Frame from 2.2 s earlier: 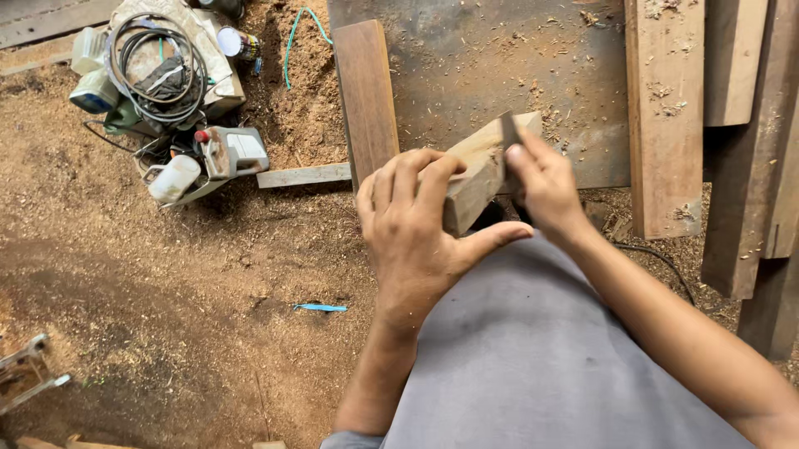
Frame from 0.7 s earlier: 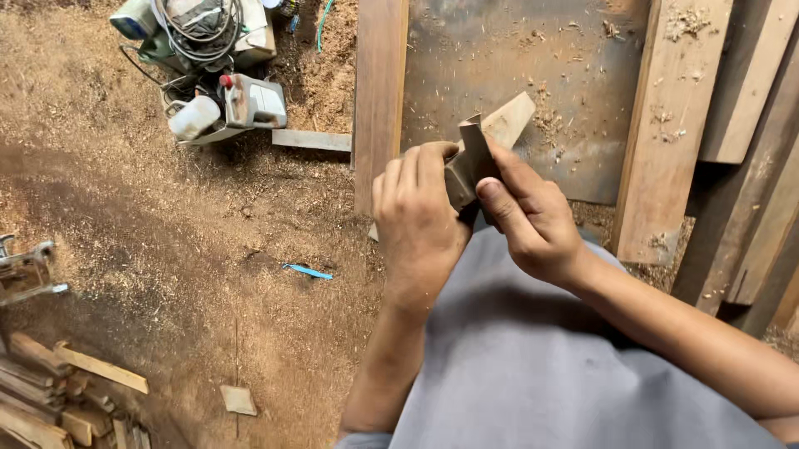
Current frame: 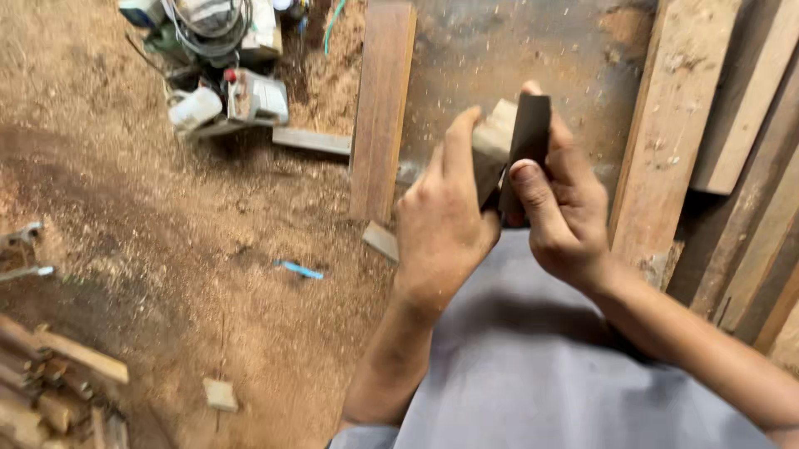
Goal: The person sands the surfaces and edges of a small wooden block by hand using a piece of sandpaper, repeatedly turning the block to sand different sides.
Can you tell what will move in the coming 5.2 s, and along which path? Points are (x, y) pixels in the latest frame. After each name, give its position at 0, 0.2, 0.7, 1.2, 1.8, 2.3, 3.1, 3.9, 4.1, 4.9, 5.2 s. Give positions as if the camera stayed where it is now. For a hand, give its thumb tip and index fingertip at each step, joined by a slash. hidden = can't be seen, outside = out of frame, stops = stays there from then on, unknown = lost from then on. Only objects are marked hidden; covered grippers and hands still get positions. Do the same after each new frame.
small wooden block: (492, 147) (492, 154) (487, 140) (544, 118) (505, 193) (504, 172) (455, 226) (419, 228) (452, 233) (450, 226) (443, 219)
dark piece of sandpaper: (529, 143) (533, 120) (499, 187) (496, 146) (555, 107) (459, 216) (470, 231) (427, 244) (473, 244) (478, 236) (453, 232)
left hand: (490, 198)/(469, 113) (495, 189)/(472, 114) (492, 170)/(466, 128) (514, 181)/(461, 113) (518, 220)/(477, 174) (517, 221)/(464, 166) (494, 246)/(482, 192) (455, 263)/(456, 199) (468, 259)/(475, 201) (474, 246)/(463, 198) (474, 237)/(464, 188)
right hand: (520, 164)/(536, 94) (524, 147)/(543, 88) (507, 218)/(501, 192) (500, 184)/(502, 175) (522, 157)/(514, 142) (482, 248)/(453, 234) (488, 274)/(495, 256) (447, 285)/(441, 279) (470, 279)/(466, 272) (466, 274)/(473, 264) (447, 272)/(450, 265)

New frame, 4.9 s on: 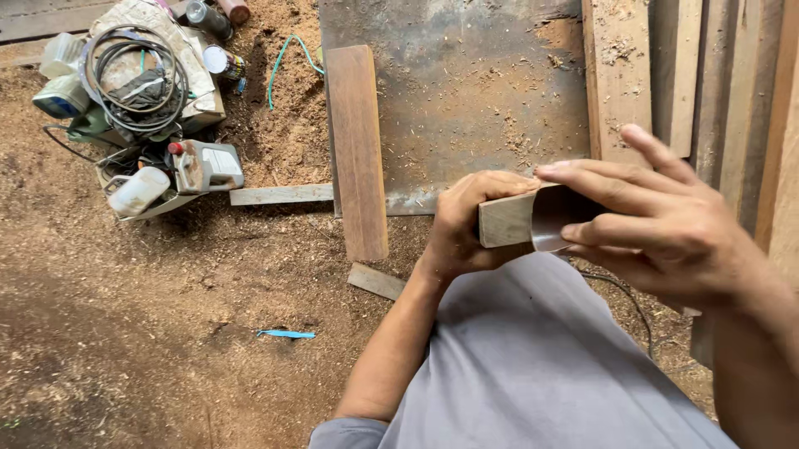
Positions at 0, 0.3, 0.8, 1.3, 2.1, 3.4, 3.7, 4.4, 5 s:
small wooden block: (512, 220) (499, 216) (513, 211) (505, 214) (493, 220) (513, 226) (526, 238) (521, 223) (538, 211)
dark piece of sandpaper: (562, 216) (532, 219) (561, 209) (497, 226) (517, 231) (551, 225) (577, 226) (577, 184) (571, 158)
left hand: (538, 234)/(523, 189) (531, 226)/(519, 180) (537, 234)/(522, 182) (536, 233)/(522, 187) (541, 234)/(519, 187) (552, 238)/(536, 190) (547, 254)/(540, 204) (559, 241)/(535, 180) (557, 224)/(530, 166)
right hand: (559, 255)/(564, 243) (534, 260)/(539, 251) (555, 247)/(562, 238) (513, 255)/(521, 251) (527, 262)/(538, 256) (573, 263)/(560, 242) (590, 261)/(573, 243) (562, 221)/(571, 204) (554, 207)/(563, 204)

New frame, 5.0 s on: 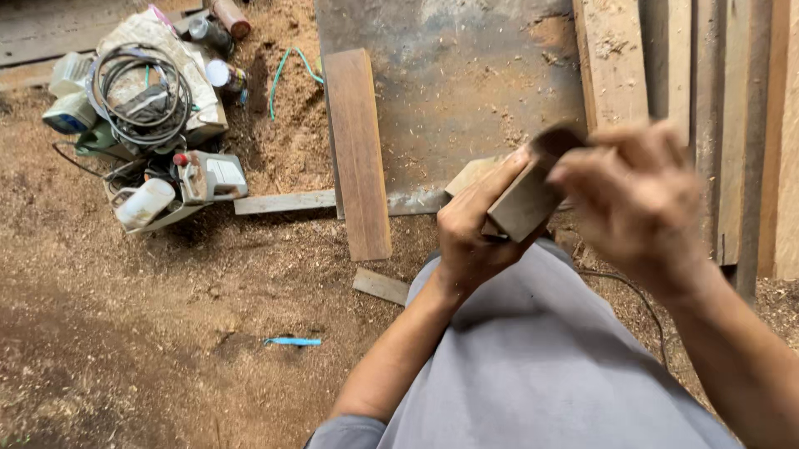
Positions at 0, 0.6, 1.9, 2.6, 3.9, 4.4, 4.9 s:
small wooden block: (528, 200) (545, 175) (523, 214) (513, 207) (504, 189) (500, 200) (529, 216)
dark piece of sandpaper: (558, 147) (509, 206) (553, 162) (541, 157) (508, 229) (516, 218) (551, 195)
left hand: (548, 213)/(518, 156) (535, 256)/(566, 142) (542, 239)/(536, 151) (536, 229)/(525, 142) (539, 253)/(533, 138) (534, 235)/(540, 143) (529, 247)/(559, 151)
right hand: (544, 196)/(553, 192) (529, 232)/(527, 210) (546, 211)/(537, 195) (540, 200)/(532, 195) (539, 266)/(524, 253) (558, 237)/(532, 219) (576, 210)/(549, 191)

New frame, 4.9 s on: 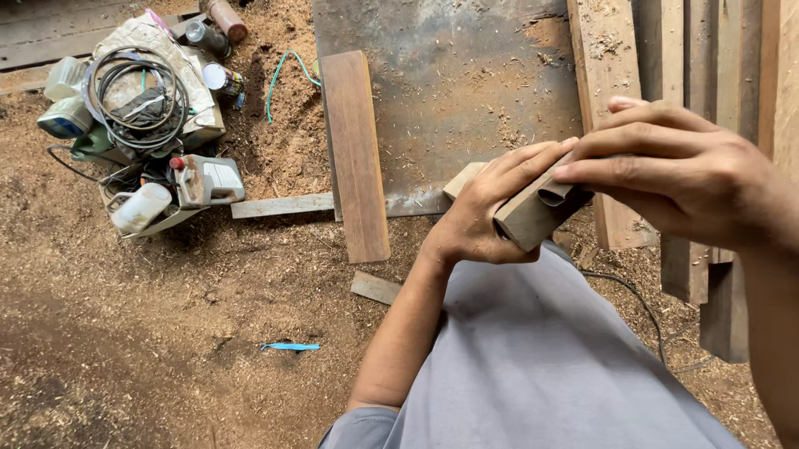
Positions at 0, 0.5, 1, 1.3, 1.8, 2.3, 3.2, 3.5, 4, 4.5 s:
small wooden block: (534, 212) (510, 209) (528, 220) (528, 218) (513, 220) (537, 214) (529, 204) (525, 206) (538, 184) (523, 206)
dark piece of sandpaper: (557, 190) (529, 226) (567, 197) (562, 194) (527, 248) (573, 176) (566, 182) (561, 194) (537, 249) (559, 184)
left hand: (534, 244)/(564, 147) (548, 241)/(556, 162) (545, 242)/(557, 158) (545, 233)/(562, 154) (559, 240)/(557, 156) (551, 243)/(554, 144) (544, 236)/(548, 139) (542, 236)/(552, 140) (550, 226)/(551, 134) (545, 229)/(549, 136)
right hand: (583, 205)/(556, 186) (490, 278)/(494, 225) (507, 222)/(538, 182) (509, 226)/(541, 176) (499, 268)/(524, 210) (524, 210)/(552, 157) (518, 224)/(537, 180) (519, 229)/(532, 186) (512, 274)/(516, 228) (520, 221)/(531, 167)

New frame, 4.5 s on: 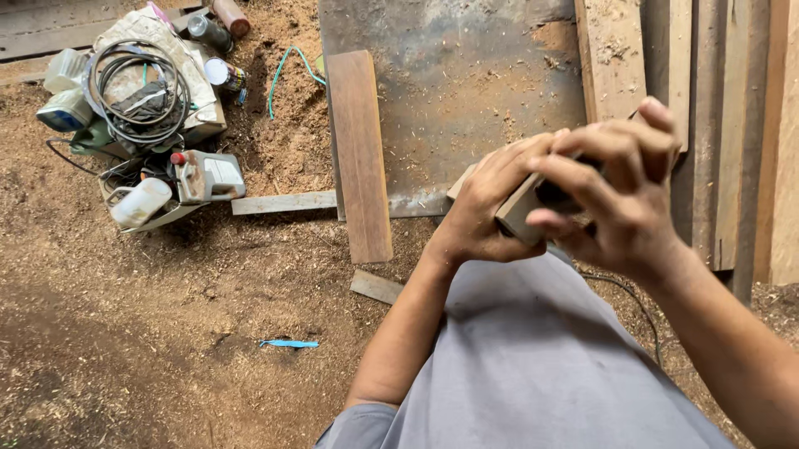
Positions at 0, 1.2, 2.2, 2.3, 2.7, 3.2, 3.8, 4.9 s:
small wooden block: (524, 210) (537, 223) (481, 184) (479, 185) (540, 232) (475, 188) (471, 189) (555, 214)
dark piece of sandpaper: (562, 190) (575, 186) (586, 207) (583, 212) (577, 199) (552, 212) (560, 194) (583, 168)
left hand: (547, 233)/(553, 140) (555, 243)/(559, 162) (567, 256)/(568, 159) (565, 263)/(569, 172) (564, 251)/(560, 164) (562, 249)/(558, 164) (564, 251)/(566, 175) (557, 250)/(560, 156)
right hand: (521, 225)/(533, 171) (533, 235)/(536, 166) (515, 259)/(511, 192) (514, 268)/(506, 207) (532, 244)/(534, 179) (513, 271)/(499, 219) (524, 275)/(517, 239) (579, 192)/(557, 166)

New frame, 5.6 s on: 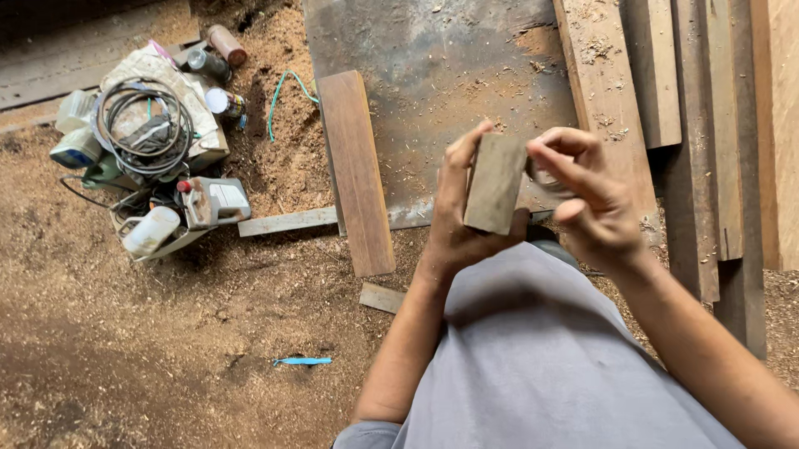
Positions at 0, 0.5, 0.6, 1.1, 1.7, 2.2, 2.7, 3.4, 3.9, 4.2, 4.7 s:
small wooden block: (496, 183) (491, 185) (490, 179) (499, 195) (499, 201) (505, 221) (496, 186) (494, 208) (492, 224) (505, 209) (486, 226)
dark piece of sandpaper: (547, 178) (536, 202) (502, 224) (519, 132) (515, 170) (519, 184) (520, 192) (502, 230) (515, 204) (526, 175) (512, 212)
left hand: (531, 216)/(479, 128) (534, 217)/(467, 129) (530, 228)/(468, 130) (522, 237)/(491, 135) (522, 238)/(498, 141) (545, 261)/(484, 141) (528, 240)/(495, 133) (545, 234)/(529, 162) (540, 243)/(493, 134) (538, 237)/(498, 133) (533, 249)/(501, 139)
right hand: (565, 212)/(532, 150) (513, 199)/(518, 178) (502, 241)/(495, 223) (525, 166)/(521, 149) (507, 208)/(498, 195) (518, 219)/(506, 191) (539, 232)/(506, 210) (502, 267)/(484, 194) (505, 239)/(487, 163) (510, 229)/(492, 136) (519, 267)/(482, 177)

